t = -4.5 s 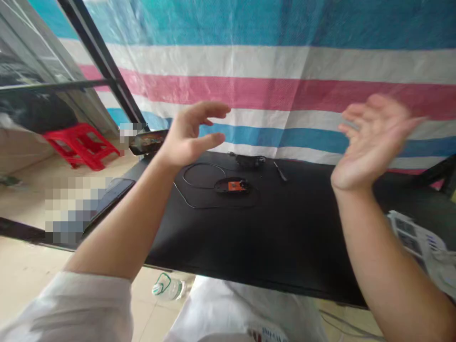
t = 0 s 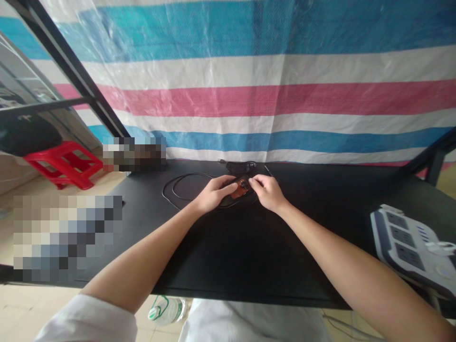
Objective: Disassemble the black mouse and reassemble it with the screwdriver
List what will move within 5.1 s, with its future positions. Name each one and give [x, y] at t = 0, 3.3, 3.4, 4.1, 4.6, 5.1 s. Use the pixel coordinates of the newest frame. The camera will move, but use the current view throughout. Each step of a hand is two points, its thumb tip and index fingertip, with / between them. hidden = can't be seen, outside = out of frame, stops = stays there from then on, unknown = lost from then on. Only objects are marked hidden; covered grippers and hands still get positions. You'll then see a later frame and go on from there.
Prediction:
black wired mouse base with orange circuit board: [236, 192] [234, 188] [233, 186] [233, 173] stops
left hand: [241, 185]/[240, 183] [233, 192]/[236, 189] [233, 188]/[237, 187] [235, 174]/[235, 173] stops

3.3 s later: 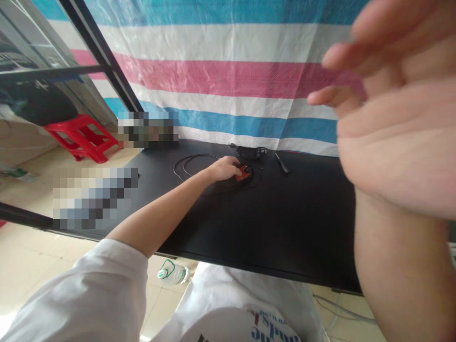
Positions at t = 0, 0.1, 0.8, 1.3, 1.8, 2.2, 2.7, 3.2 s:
black wired mouse base with orange circuit board: [241, 174] [240, 172] [241, 159] [242, 160] [241, 161] [242, 161] [240, 152] [244, 140]
black mouse top shell: [250, 153] [250, 153] [250, 153] [250, 153] [250, 153] [258, 154] [273, 133] [279, 113]
left hand: [242, 175]/[244, 173] [242, 172]/[246, 171] [245, 159]/[245, 157] [244, 160]/[245, 157] [244, 160]/[246, 158] [245, 161]/[247, 158] [240, 151]/[241, 149] [245, 137]/[244, 134]

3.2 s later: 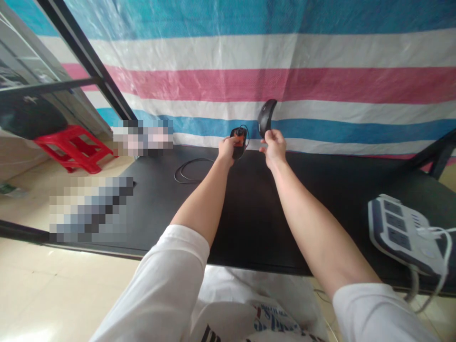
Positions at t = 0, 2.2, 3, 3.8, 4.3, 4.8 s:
black wired mouse base with orange circuit board: [238, 143] [244, 147] [249, 148] stops
black mouse top shell: [266, 117] [251, 141] stops
left hand: [239, 139]/[237, 137] [241, 136]/[244, 138] [248, 132]/[249, 134] [246, 133]/[247, 136] [248, 134]/[247, 135] [250, 136]/[247, 137]
right hand: [265, 124]/[268, 131] [248, 148]/[257, 143] [250, 143]/[257, 145] [252, 143]/[254, 142] stops

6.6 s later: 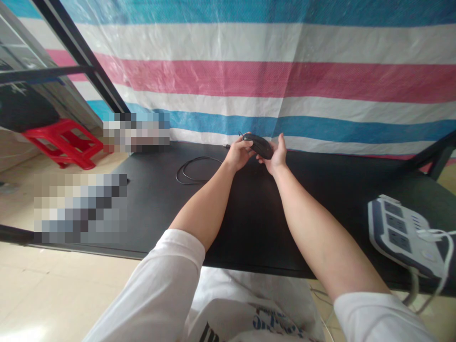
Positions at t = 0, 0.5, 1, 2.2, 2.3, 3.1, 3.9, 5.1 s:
left hand: [252, 143]/[251, 135] [252, 147]/[252, 134] [251, 143]/[253, 129] [246, 133]/[249, 138] [246, 133]/[248, 138] [248, 133]/[252, 139] [249, 134]/[250, 140] [245, 131]/[245, 138]
right hand: [283, 127]/[259, 140] [279, 127]/[257, 144] [272, 130]/[262, 144] [269, 134]/[262, 147] [269, 135]/[261, 147] [276, 136]/[262, 145] unknown

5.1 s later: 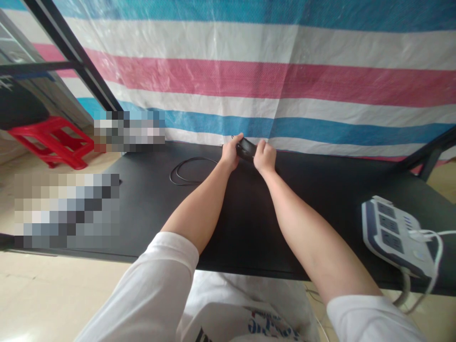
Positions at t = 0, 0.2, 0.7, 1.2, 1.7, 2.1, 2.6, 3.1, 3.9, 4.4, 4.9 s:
black wired mouse base with orange circuit board: [247, 155] [246, 155] [245, 155] [248, 151] [252, 149] [255, 148] [253, 150] stops
black mouse top shell: [247, 148] [247, 149] [246, 149] [249, 145] [253, 143] [256, 143] [253, 144] [250, 145] [255, 144] [253, 145] [252, 148]
left hand: [241, 131]/[241, 139] [243, 133]/[240, 139] [242, 133]/[241, 138] [233, 132]/[240, 137] [239, 137]/[242, 139] [244, 135]/[248, 138] [236, 128]/[247, 137] [242, 130]/[247, 138] [251, 136]/[248, 138] [251, 136]/[247, 141] [253, 136]/[250, 142]
right hand: [261, 137]/[252, 147] [261, 137]/[252, 148] [261, 137]/[252, 148] [265, 135]/[256, 146] [268, 136]/[262, 147] [271, 137]/[264, 147] [269, 137]/[262, 147] [262, 134]/[257, 149] [259, 134]/[256, 144] [261, 131]/[255, 146] [259, 133]/[252, 146]

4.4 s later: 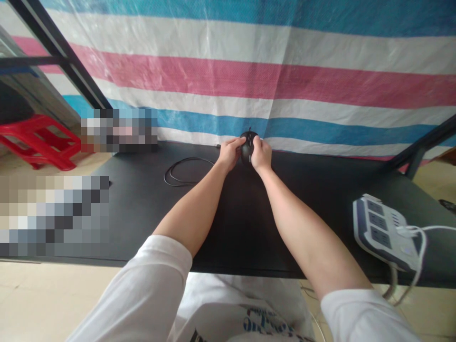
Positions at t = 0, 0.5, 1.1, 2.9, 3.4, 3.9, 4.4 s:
black wired mouse base with orange circuit board: [247, 151] [246, 152] [245, 152] [243, 144] [228, 150] stops
black mouse top shell: [248, 145] [247, 148] [246, 147] [245, 140] [229, 145] stops
left hand: [246, 136]/[241, 141] [248, 136]/[245, 142] [247, 138]/[243, 143] [239, 128]/[238, 136] [220, 130]/[229, 134] unknown
right hand: [256, 132]/[250, 146] [254, 133]/[247, 146] [253, 133]/[246, 147] [254, 129]/[246, 136] [245, 157]/[250, 158] [244, 179]/[251, 174] [245, 177]/[250, 174]

